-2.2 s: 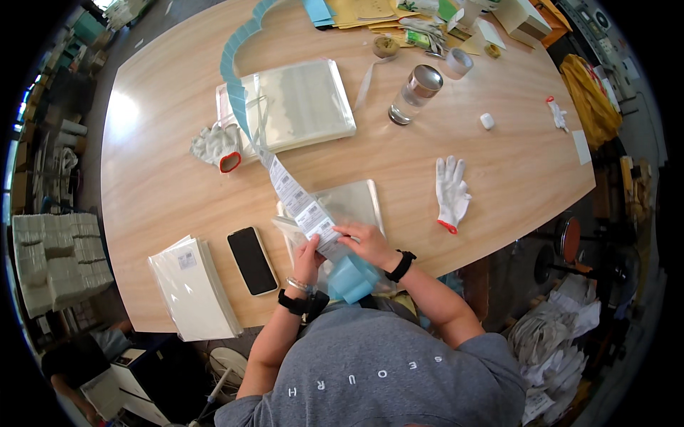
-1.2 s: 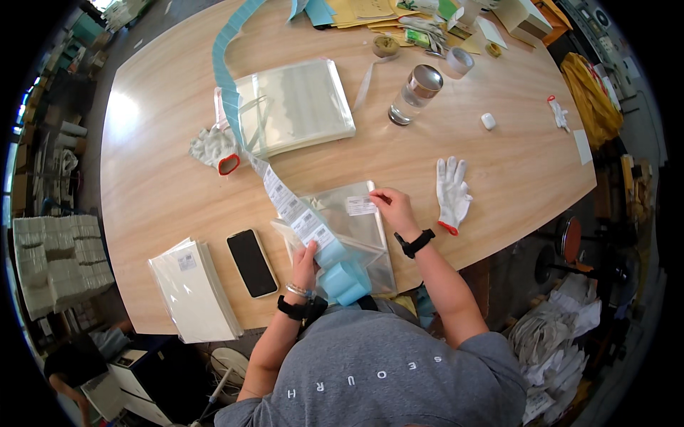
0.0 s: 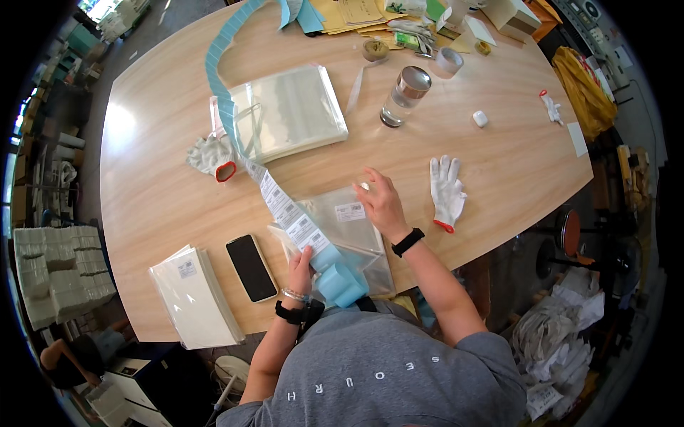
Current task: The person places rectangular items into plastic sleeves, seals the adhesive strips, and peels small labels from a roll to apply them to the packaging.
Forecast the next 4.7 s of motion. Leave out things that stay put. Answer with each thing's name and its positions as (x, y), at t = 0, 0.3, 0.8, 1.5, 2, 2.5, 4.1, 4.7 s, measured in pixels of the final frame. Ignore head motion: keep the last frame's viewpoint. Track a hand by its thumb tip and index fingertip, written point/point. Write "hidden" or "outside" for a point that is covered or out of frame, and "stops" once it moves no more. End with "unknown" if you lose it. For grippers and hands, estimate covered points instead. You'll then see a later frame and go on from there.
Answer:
long blue strip of white labels: (278, 201) (283, 203) (286, 200) (271, 183) stops
small white barcode label: hidden hidden hidden (337, 254) (345, 211) (346, 211) hidden hidden
right hand: (362, 195)/(359, 189) (344, 246)/(344, 245) (342, 249)/(342, 252) (355, 240)/(352, 238) (355, 205)/(355, 192) (359, 193)/(362, 190) (355, 195)/(360, 186) (356, 193)/(364, 192)

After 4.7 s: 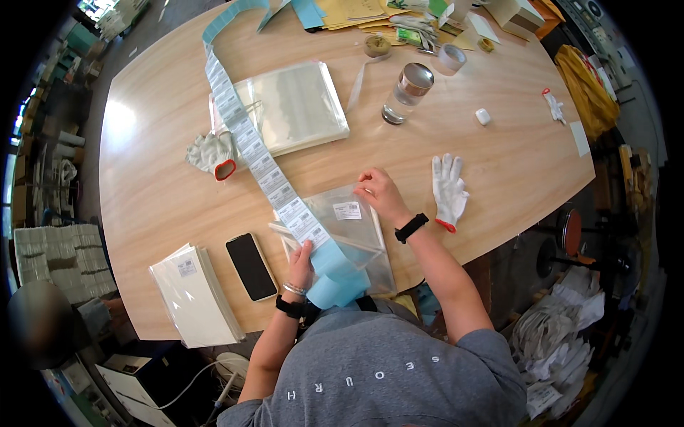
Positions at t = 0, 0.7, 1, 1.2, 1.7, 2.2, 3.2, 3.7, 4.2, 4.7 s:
left hand: (307, 243)/(318, 241) (300, 239)/(312, 235) (294, 233)/(306, 226) (293, 231)/(304, 224) (296, 234)/(305, 225) (304, 239)/(311, 232) (311, 241)/(320, 242) (311, 243)/(321, 243) (310, 243)/(319, 245) (317, 245)/(325, 242)
right hand: (357, 191)/(365, 190) (344, 248)/(341, 250) (371, 294)/(357, 284) (373, 299)/(359, 289) (454, 284)/(444, 271) (428, 259)/(429, 252) (369, 207)/(368, 205) (354, 204)/(356, 193) (362, 190)/(365, 188) (344, 245)/(342, 242)

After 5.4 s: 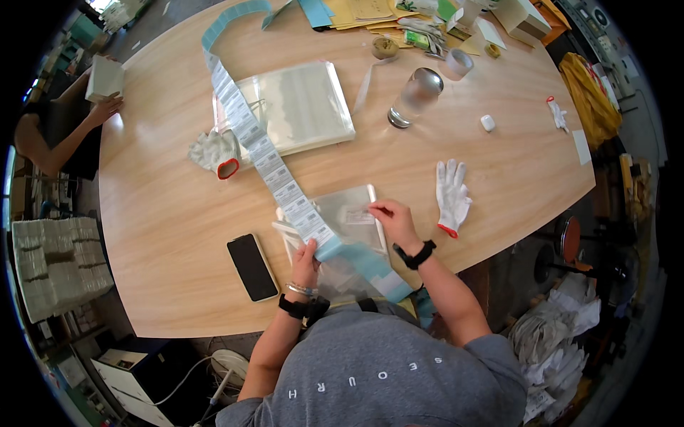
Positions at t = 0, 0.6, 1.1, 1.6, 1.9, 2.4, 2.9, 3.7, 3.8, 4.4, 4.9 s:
small white barcode label: hidden hidden hidden (332, 247) (338, 268) (353, 210) (352, 210) (352, 210) hidden hidden hidden
small white barcode label: hidden hidden hidden hidden hidden hidden hidden hidden hidden (331, 245) (358, 215)
right hand: (370, 218)/(367, 215) (364, 191)/(369, 185) (363, 216)/(362, 214) (346, 247)/(340, 240) (359, 260)/(353, 258) (363, 205)/(362, 199) (360, 193)/(364, 185) (364, 197)/(363, 198) (356, 222)/(355, 224) (348, 253)/(343, 248) (370, 207)/(368, 205)

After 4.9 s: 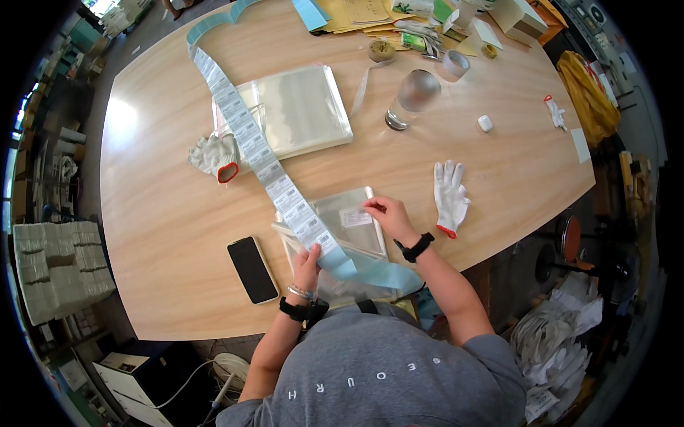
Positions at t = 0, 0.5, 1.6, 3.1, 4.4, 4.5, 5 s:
long blue strip of white labels: (273, 177) (272, 176) (287, 174) (278, 175) (278, 179) (279, 180) (273, 182)
small white barcode label: hidden hidden (332, 249) (349, 213) hidden hidden hidden
left hand: (315, 245)/(323, 242) (314, 248)/(324, 247) (320, 245)/(329, 244) (313, 244)/(324, 246) (313, 260)/(323, 253) (313, 268)/(324, 262) (317, 270)/(330, 266)
right hand: (368, 209)/(366, 206) (360, 196)/(365, 187) (347, 249)/(343, 240) (362, 200)/(365, 195) (361, 253)/(357, 238) (362, 259)/(357, 244) (358, 257)/(360, 251)

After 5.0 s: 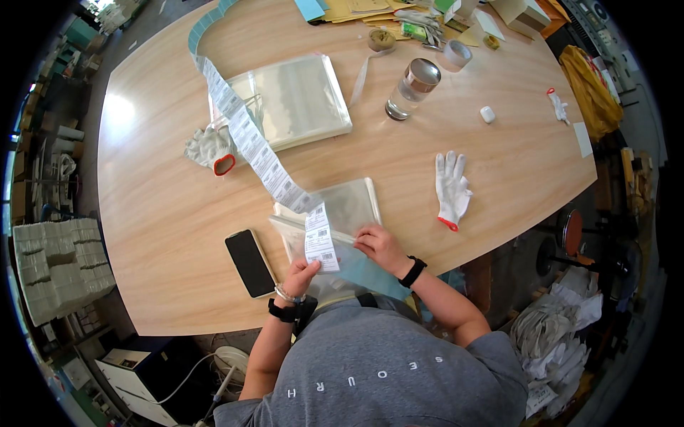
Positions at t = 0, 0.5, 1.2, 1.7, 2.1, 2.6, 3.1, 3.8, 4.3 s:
long blue strip of white labels: (271, 174) (262, 177) (273, 177) (277, 178) (274, 173) (267, 162) (262, 156) (274, 164) (273, 160)
small white barcode label: hidden hidden hidden (337, 258) (353, 206) (349, 206) (349, 206) hidden hidden
left hand: (316, 263)/(329, 259) (314, 269)/(328, 265) (324, 248)/(330, 245) (320, 241)/(327, 236) (319, 243)/(326, 240) (319, 244)/(325, 251) (319, 248)/(326, 245) (316, 240)/(327, 239) (315, 238)/(325, 234)
right hand: (358, 249)/(360, 244) (362, 232)/(362, 233) (352, 249)/(348, 240) (357, 254)/(352, 248) (364, 199)/(363, 196) (361, 187)/(367, 183) (362, 203)/(360, 201) (346, 250)/(338, 240) (352, 259)/(348, 254)

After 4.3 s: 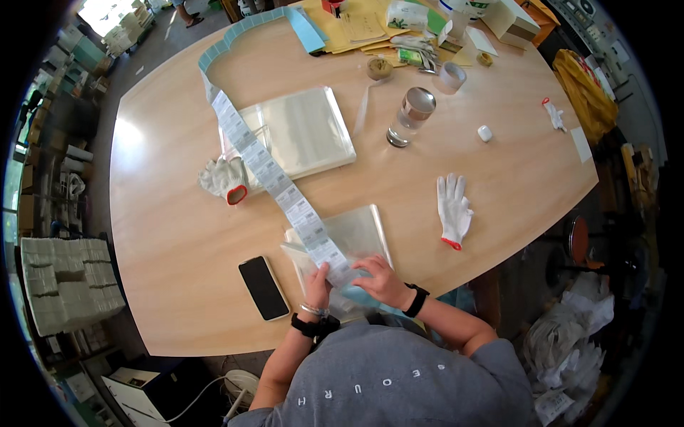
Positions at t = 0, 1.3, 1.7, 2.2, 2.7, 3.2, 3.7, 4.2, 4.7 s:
small white barcode label: (344, 276) (356, 229) (357, 231) hidden hidden hidden hidden hidden hidden
small white barcode label: hidden hidden hidden hidden (341, 267) (362, 242) (356, 231) (357, 233) hidden
left hand: (324, 264)/(334, 260) (324, 268)/(333, 266) (323, 269)/(332, 267) (326, 275)/(335, 275) (331, 268)/(338, 265) (323, 266)/(332, 263) (322, 267)/(331, 269) (323, 269)/(333, 268) (322, 278)/(331, 280)
right hand: (360, 282)/(356, 278) (363, 221)/(368, 212) (370, 215)/(372, 210) (368, 238)/(370, 235) (355, 267)/(349, 256) (376, 244)/(372, 239) (363, 224)/(367, 216) (366, 213)/(372, 210) (364, 256)/(367, 253)

